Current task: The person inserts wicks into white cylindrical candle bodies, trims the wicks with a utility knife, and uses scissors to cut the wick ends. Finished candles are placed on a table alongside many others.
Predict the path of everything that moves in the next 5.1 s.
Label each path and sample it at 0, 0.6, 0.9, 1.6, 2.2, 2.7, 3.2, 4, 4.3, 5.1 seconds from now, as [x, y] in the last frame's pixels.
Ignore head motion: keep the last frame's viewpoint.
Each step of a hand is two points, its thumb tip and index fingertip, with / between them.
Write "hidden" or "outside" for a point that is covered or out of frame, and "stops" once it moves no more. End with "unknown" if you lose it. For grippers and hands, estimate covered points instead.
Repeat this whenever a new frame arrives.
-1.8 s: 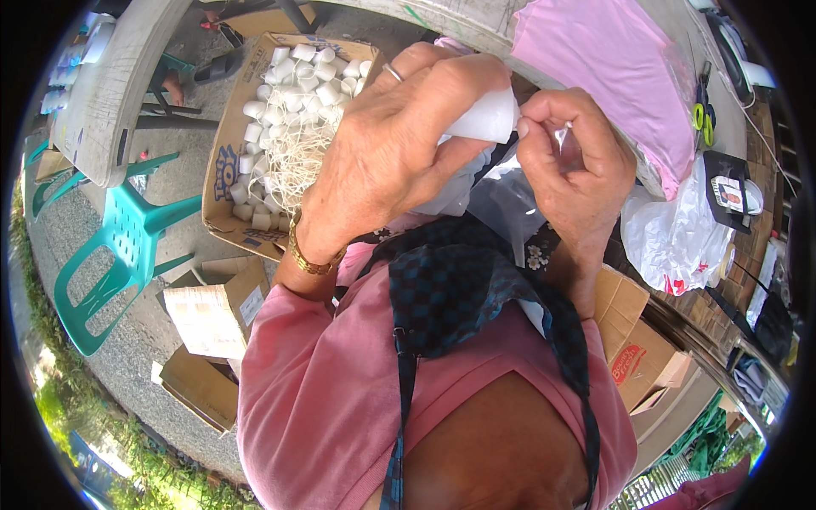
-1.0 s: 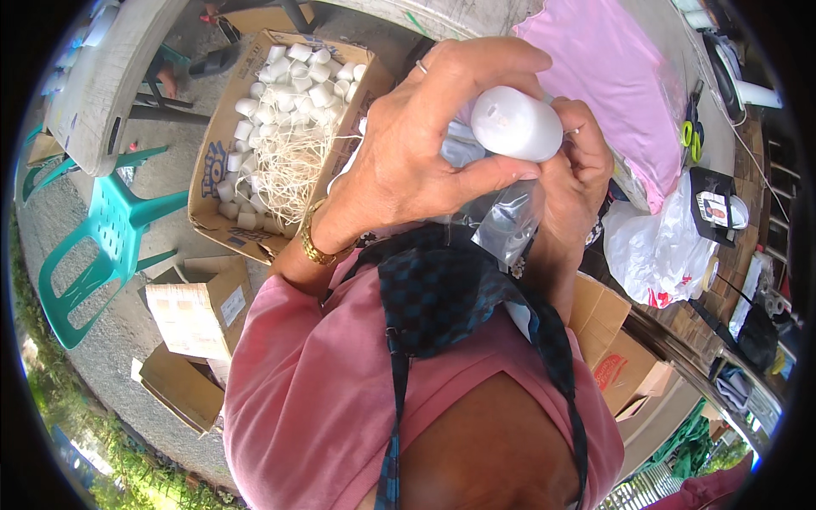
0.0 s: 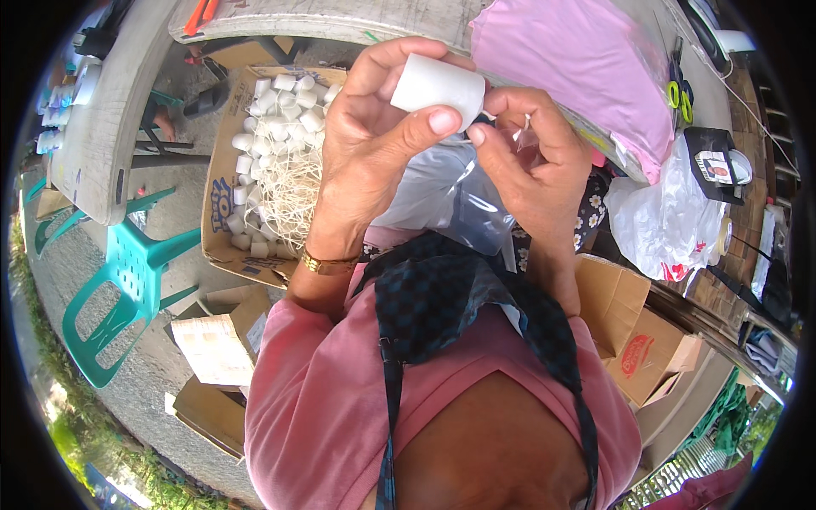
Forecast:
white cylindrical candle: [437, 89] [432, 107] [398, 105] outside stops
long white wick string: [523, 125] [475, 150] [453, 162] [398, 161] [268, 103] hidden hidden hidden hidden hidden
clear plastic bag: [482, 204] [473, 203] [478, 208] [479, 210] [454, 203] [414, 90] [666, 42] [654, 87] [668, 82] [698, 57]
green-handled scissors: [680, 94] [680, 94] [680, 94] [680, 94] [680, 94] [680, 94] [676, 95] [670, 97] [677, 93] [679, 125]
left hand: [454, 114]/[436, 42] [463, 124]/[446, 83] [412, 112]/[417, 69] outside [264, 127]/[290, 136] [228, 125]/[181, 104] [623, 97]/[681, 105] [653, 57]/[682, 53] [681, 55]/[701, 42] [649, 48]/[645, 19]
right hand: [477, 127]/[489, 115] [484, 124]/[489, 131] [508, 123]/[498, 140] [489, 112]/[474, 146] [433, 60]/[408, 60] [471, 84]/[465, 73] [689, 55]/[685, 42] [657, 77]/[668, 75] [670, 70]/[684, 71] [692, 51]/[699, 61]

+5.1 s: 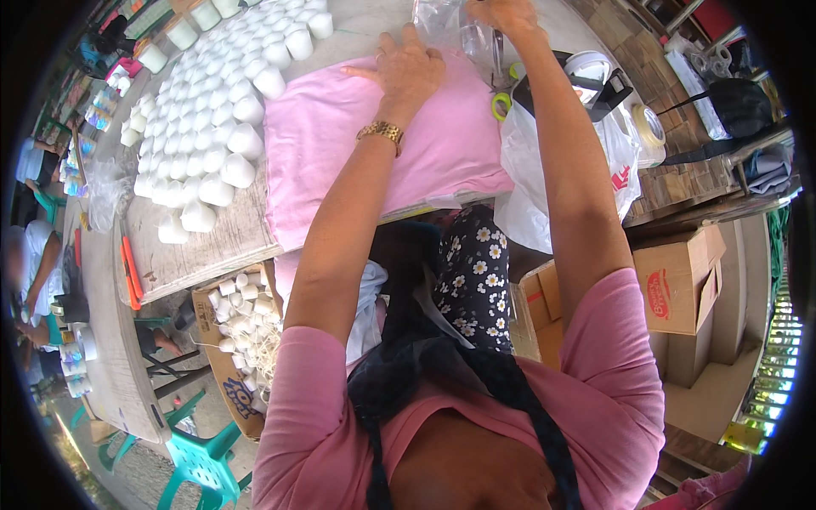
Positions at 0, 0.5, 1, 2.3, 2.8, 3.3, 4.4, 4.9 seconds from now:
white cylindrical candle: [246, 140] [246, 140] [246, 140] [246, 140] [246, 140] [247, 136] [386, 148] [386, 135]
clear plastic bag: [446, 23] [417, 29] [350, 180] [334, 162] [318, 168] [332, 156] [311, 164] [320, 160]
left hand: [432, 52]/[409, 28] [382, 24]/outside [313, 111]/[310, 55] [361, 164]/[356, 153] [357, 161]/[358, 148] [367, 168]/[360, 157] [370, 145]/[376, 124] [368, 149]/[353, 112]
right hand: [473, 3]/[489, 3] [457, 22]/[471, 14] [390, 96]/[379, 95] [378, 147]/[383, 143] [375, 117]/[375, 101] [258, 135]/[244, 121] [388, 154]/[382, 133] [390, 144]/[393, 125]

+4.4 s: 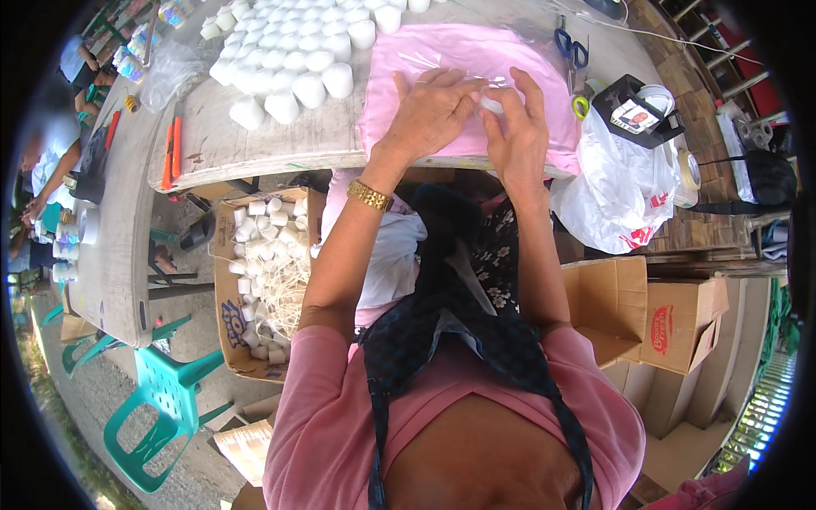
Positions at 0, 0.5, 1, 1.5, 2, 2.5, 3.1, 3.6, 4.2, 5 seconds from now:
white cylindrical candle: [491, 102] [492, 93] [491, 87] [489, 80] [489, 80] [489, 80] [489, 80] [482, 70] stops
white cylindrical candle: [338, 80] [338, 80] [338, 80] [338, 80] [477, 67] [487, 102] [476, 95] [466, 80] [462, 75] [457, 67]
clear plastic bag: [462, 74] [474, 74] [473, 67] [493, 68] [449, 56] [466, 73] [464, 66] [461, 62] [465, 60] [469, 59]
left hand: [472, 98]/[479, 85] [466, 103]/[465, 67] [479, 109]/[490, 76] [485, 110]/[481, 82] [477, 105]/[470, 75] [463, 102]/[464, 78] [455, 106]/[456, 89] [461, 102]/[457, 99] [476, 101]/[457, 78] [466, 102]/[459, 89]
right hand: [487, 111]/[491, 90] [491, 102]/[501, 87] [493, 94]/[504, 82] [359, 68]/[363, 47] [470, 74]/[496, 58] [491, 118]/[499, 101] [484, 110]/[495, 94] [472, 96]/[482, 82] [399, 63]/[391, 52] [257, 136]/[234, 128]

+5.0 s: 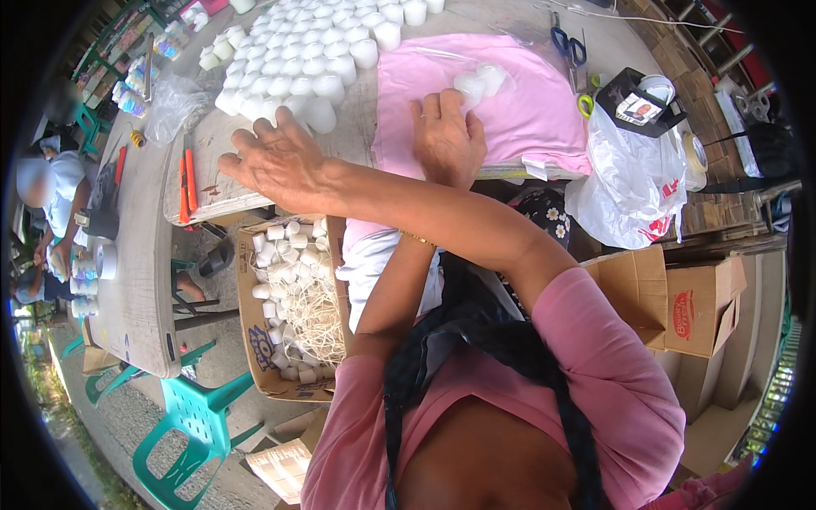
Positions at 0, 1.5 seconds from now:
left hand: [471, 115]/[463, 102] [469, 103]/[447, 79]
right hand: [270, 167]/[246, 161] [488, 109]/[491, 97]

